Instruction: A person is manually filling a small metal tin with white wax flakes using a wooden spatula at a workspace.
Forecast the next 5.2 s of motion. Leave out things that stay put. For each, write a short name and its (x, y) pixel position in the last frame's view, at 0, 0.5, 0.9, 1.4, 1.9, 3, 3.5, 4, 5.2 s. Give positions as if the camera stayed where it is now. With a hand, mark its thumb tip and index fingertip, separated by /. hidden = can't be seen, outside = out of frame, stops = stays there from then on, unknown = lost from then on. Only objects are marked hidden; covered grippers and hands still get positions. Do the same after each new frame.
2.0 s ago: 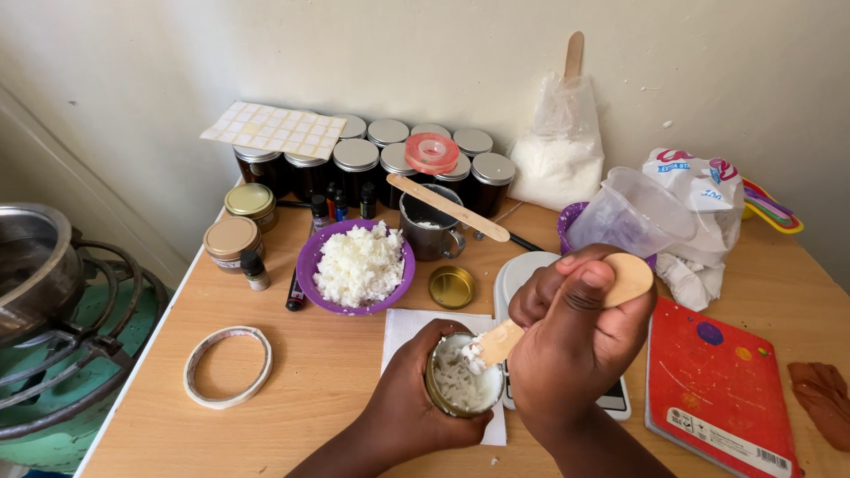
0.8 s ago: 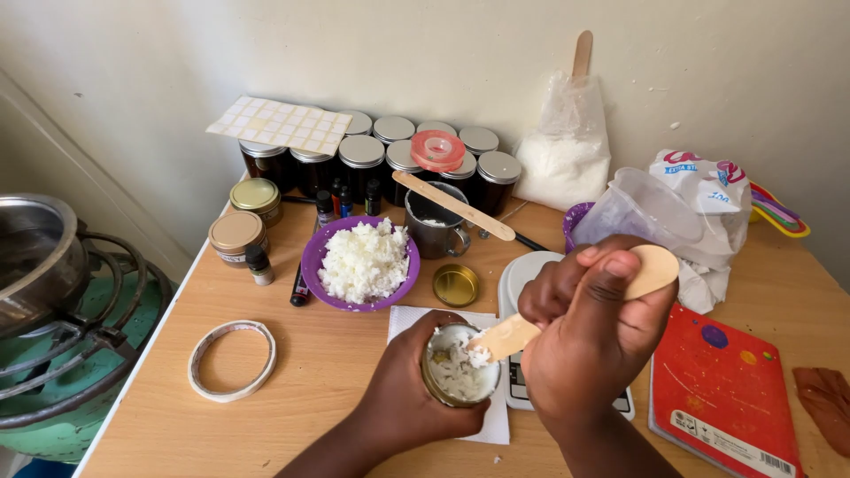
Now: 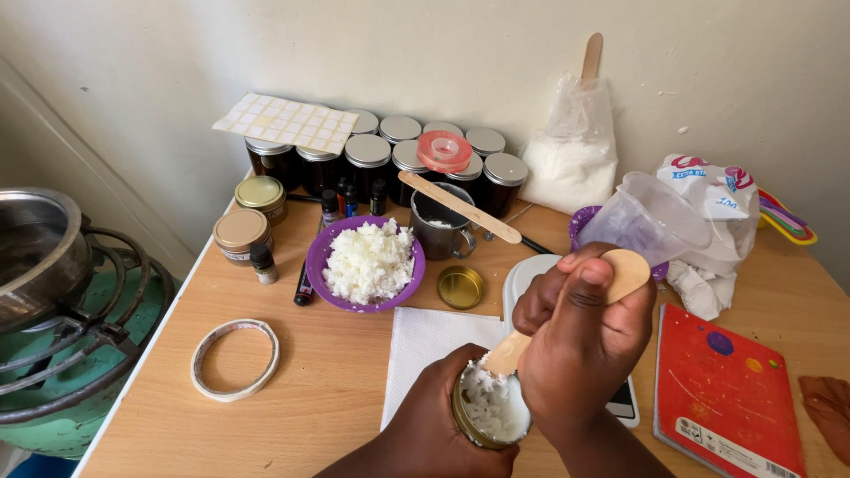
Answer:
small gold metal tin: (491, 405) (502, 430) (506, 443) (472, 360) (483, 394) (489, 431) (485, 443) (460, 417) (482, 409)
wooden spatula with waxy tip: (560, 317) (567, 319) (556, 326) (588, 322) (571, 315) (551, 326) (547, 342) (551, 340) (539, 313)
left hand: (518, 443)/(503, 390) (534, 470)/(533, 395) outside/(539, 416) (487, 425)/(474, 318) (508, 451)/(497, 378) (519, 464)/(538, 413) (498, 468)/(528, 423) outside/(491, 362) (502, 460)/(495, 402)
right hand: (603, 264)/(577, 274) (612, 257)/(580, 274) (605, 254)/(570, 278) (634, 297)/(601, 300) (613, 271)/(589, 281) (590, 276)/(559, 287) (580, 293)/(551, 301) (604, 301)/(560, 315) (569, 263)/(543, 273)

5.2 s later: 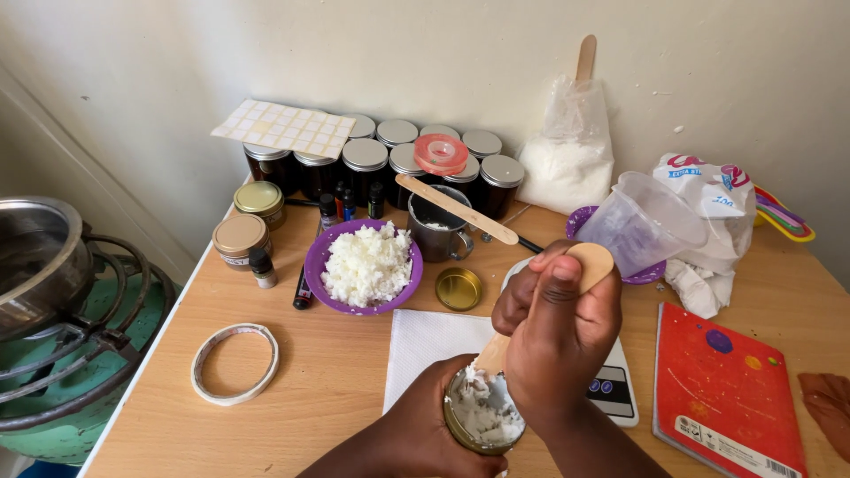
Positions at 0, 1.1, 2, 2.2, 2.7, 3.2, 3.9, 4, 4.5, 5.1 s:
small gold metal tin: (483, 410) (414, 314) (383, 299) (380, 295) (379, 271) (357, 226) (335, 184) (319, 175) (400, 360) (436, 348)
wooden spatula with waxy tip: (539, 313) (480, 304) (458, 285) (455, 295) (459, 254) (439, 222) (462, 241) (458, 244) (459, 257) (454, 259)
left hand: (504, 461)/(497, 403) (450, 340)/(415, 279) (411, 309)/(379, 261) (404, 308)/(375, 257) (395, 285)/(370, 229) (356, 215)/(377, 189) (334, 193)/(335, 152) (341, 201)/(311, 154) (436, 387)/(404, 350) (444, 385)/(437, 350)
right hand: (568, 264)/(543, 274) (470, 294)/(452, 306) (470, 271)/(464, 284) (453, 286)/(443, 297) (437, 249)/(452, 253) (456, 197)/(440, 210) (478, 219)/(473, 233) (470, 228)/(467, 237) (462, 257)/(462, 256) (461, 258)/(462, 258)

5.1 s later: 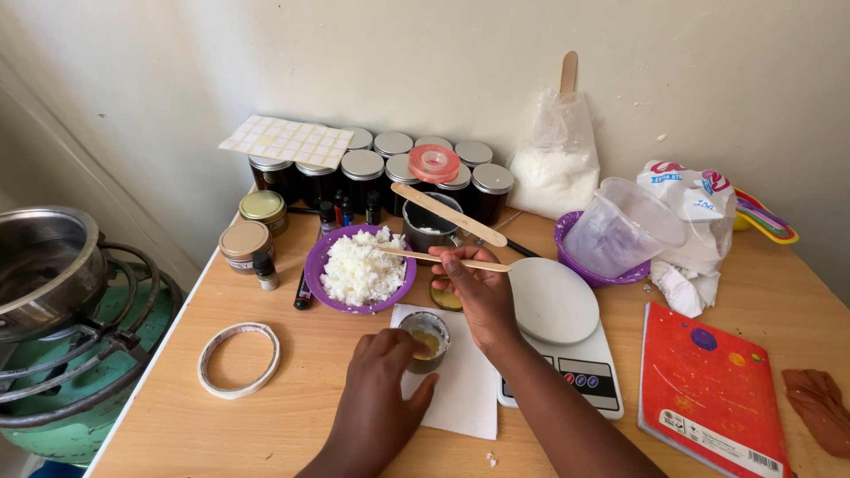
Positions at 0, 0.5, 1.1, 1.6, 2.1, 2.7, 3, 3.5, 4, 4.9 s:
wooden spatula with waxy tip: (441, 259) (442, 257) (443, 258) (443, 257) (444, 257) (419, 270) (408, 278) (407, 279) (411, 272) (333, 297)
left hand: (433, 379)/(426, 345) (424, 415)/(443, 417) (471, 446)/(490, 436) (494, 468)/(501, 465) (396, 285)/(394, 280) (318, 274)/(319, 239) (328, 281)/(325, 239) (350, 299)/(355, 243) (349, 299)/(359, 246) (357, 271)/(282, 233)
right hand: (448, 258)/(449, 259) (448, 257)/(450, 257) (447, 256)/(449, 258) (449, 256)/(450, 256) (449, 254)/(450, 254) (409, 279)/(421, 275) (391, 291)/(407, 283) (393, 292)/(396, 283) (400, 285)/(403, 276) (338, 333)/(333, 299)

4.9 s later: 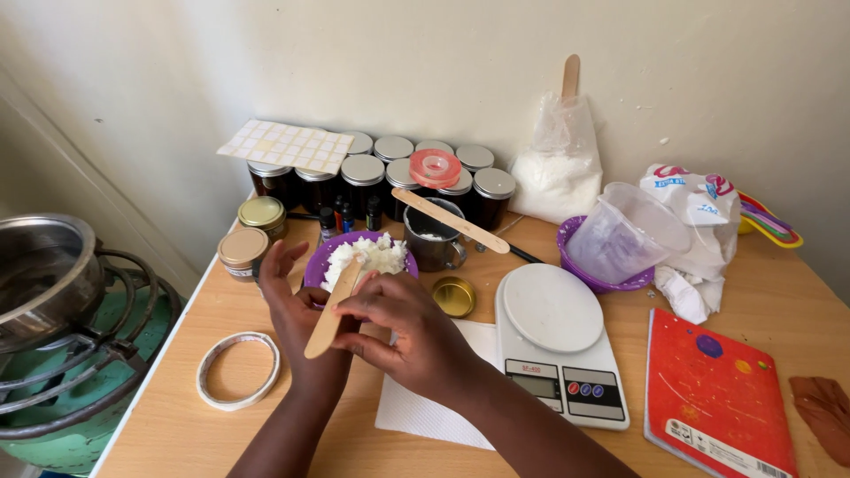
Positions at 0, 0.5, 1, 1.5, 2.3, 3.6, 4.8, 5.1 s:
wooden spatula with waxy tip: (335, 307) (299, 296) (279, 301) (275, 301) (290, 297) (295, 274) (290, 286) (289, 286)
plain wooden spatula: (450, 220) (439, 215) (421, 219) (370, 282) (371, 281) (405, 277) stops
left hand: (359, 279)/(283, 241) (320, 263)/(257, 249) (277, 268)/(269, 246) (254, 269)/(267, 271) (274, 265)/(283, 270) (293, 247)/(290, 249) (297, 259)/(295, 256) (299, 265)/(287, 252)
right hand: (340, 343)/(335, 309) (485, 250)/(479, 223) (456, 267)/(442, 247) (435, 347)/(401, 293) (437, 344)/(402, 293) (440, 322)/(425, 285) (431, 316)/(422, 294) (437, 313)/(428, 298)

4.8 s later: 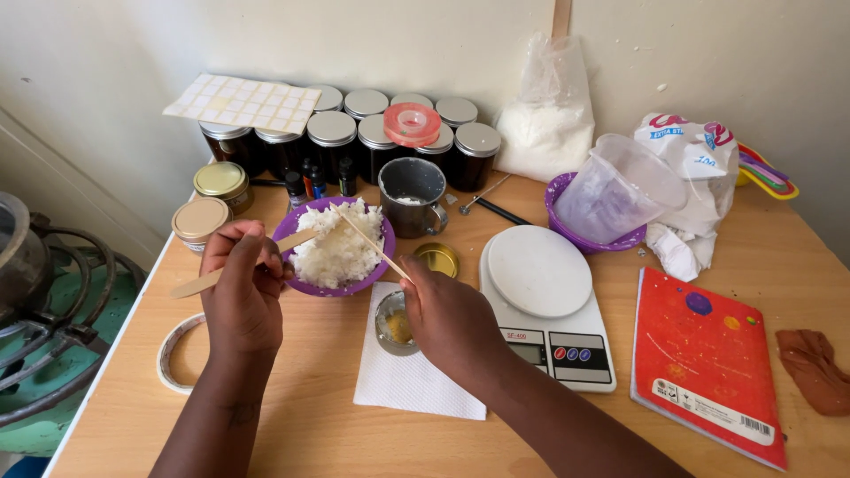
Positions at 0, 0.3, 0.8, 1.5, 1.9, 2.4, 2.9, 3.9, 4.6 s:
wooden spatula with waxy tip: (252, 260) (250, 261) (244, 271) (245, 280) (242, 279) (236, 273) (246, 276) (258, 279) (257, 278)
plain wooden spatula: (381, 254) (383, 248) (383, 255) (361, 256) (362, 249) (383, 253) (376, 245) (345, 261) (346, 260)
left hand: (257, 230)/(255, 227) (260, 238)/(246, 223) (262, 252)/(255, 243) (233, 255)/(237, 265) (227, 254)/(232, 266) (206, 253)/(211, 267) (232, 250)/(235, 263) (252, 253)/(255, 265) (252, 251)/(255, 265)
right hand: (409, 288)/(399, 264) (417, 284)/(408, 268) (412, 288)/(390, 253) (406, 297)/(381, 264) (409, 296)/(387, 261) (417, 289)/(399, 260) (411, 283)/(396, 256) (393, 298)/(372, 272) (395, 297)/(374, 273)

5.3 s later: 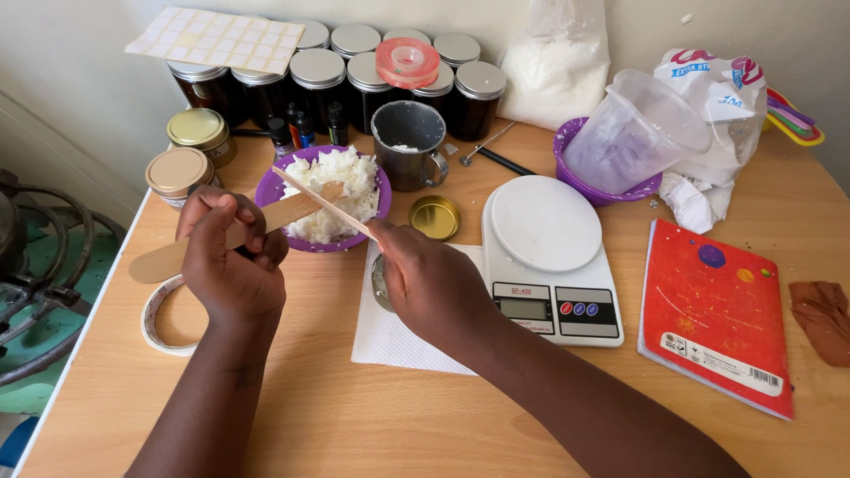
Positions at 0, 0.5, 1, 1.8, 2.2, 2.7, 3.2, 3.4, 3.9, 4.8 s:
wooden spatula with waxy tip: (236, 231) (237, 231) (238, 231) (222, 234) (227, 235) (230, 237) (239, 237) (233, 220) (238, 218) (228, 214)
plain wooden spatula: (337, 212) (339, 213) (339, 213) (357, 220) (363, 210) (357, 218) (373, 200) (360, 187) (360, 183) (345, 178)
left hand: (230, 200)/(233, 214) (229, 200)/(235, 216) (229, 200)/(235, 217) (204, 205)/(211, 219) (199, 211)/(208, 225) (216, 222)/(220, 236) (231, 224)/(230, 242) (205, 197)/(222, 210) (132, 194)/(232, 201) (161, 185)/(214, 173)
right hand: (392, 251)/(367, 226) (390, 251)/(367, 226) (391, 252)/(366, 226) (395, 260)/(370, 228) (404, 253)/(376, 219) (398, 266)/(373, 222) (415, 251)/(392, 210) (407, 245)/(387, 205) (410, 253)/(385, 199) (402, 253)/(373, 190)

